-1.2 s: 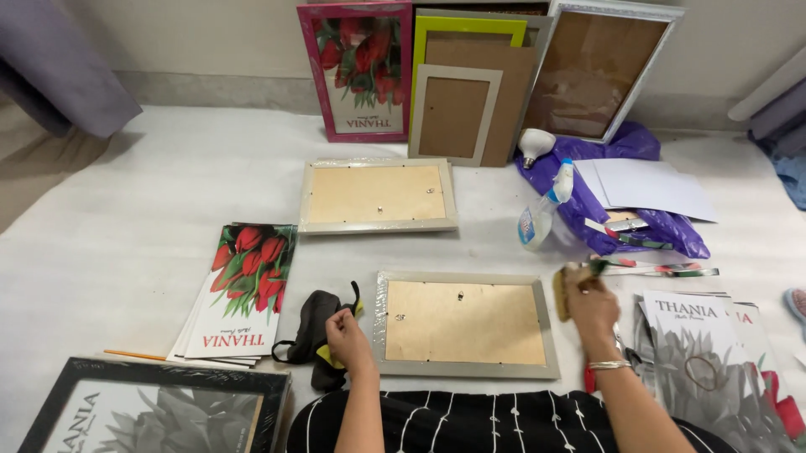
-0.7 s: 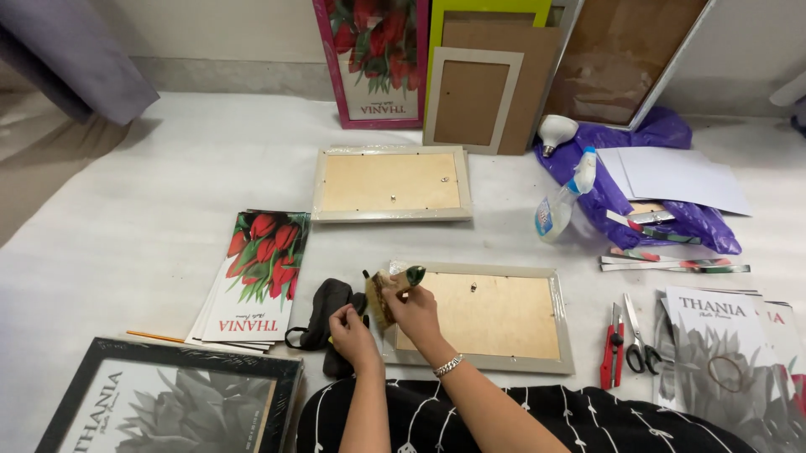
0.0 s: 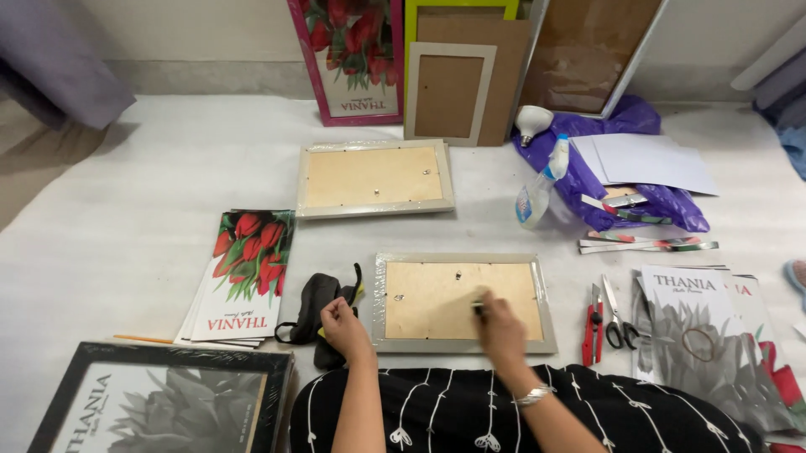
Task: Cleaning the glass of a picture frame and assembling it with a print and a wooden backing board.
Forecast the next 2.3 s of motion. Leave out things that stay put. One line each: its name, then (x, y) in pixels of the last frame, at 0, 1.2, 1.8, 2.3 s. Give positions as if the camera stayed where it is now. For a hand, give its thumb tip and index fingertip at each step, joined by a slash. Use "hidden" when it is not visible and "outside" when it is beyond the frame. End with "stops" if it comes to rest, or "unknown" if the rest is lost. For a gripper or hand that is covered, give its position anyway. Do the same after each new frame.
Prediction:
wide paintbrush with green-tipped handle: (482, 310) (419, 316) (466, 227) (579, 274)
left hand: (344, 301)/(345, 298) (336, 304)/(340, 301) (339, 301)/(342, 297) (373, 305)/(367, 301)
right hand: (477, 314)/(483, 294) (415, 322)/(420, 315) (467, 238)/(463, 224) (600, 298)/(559, 278)

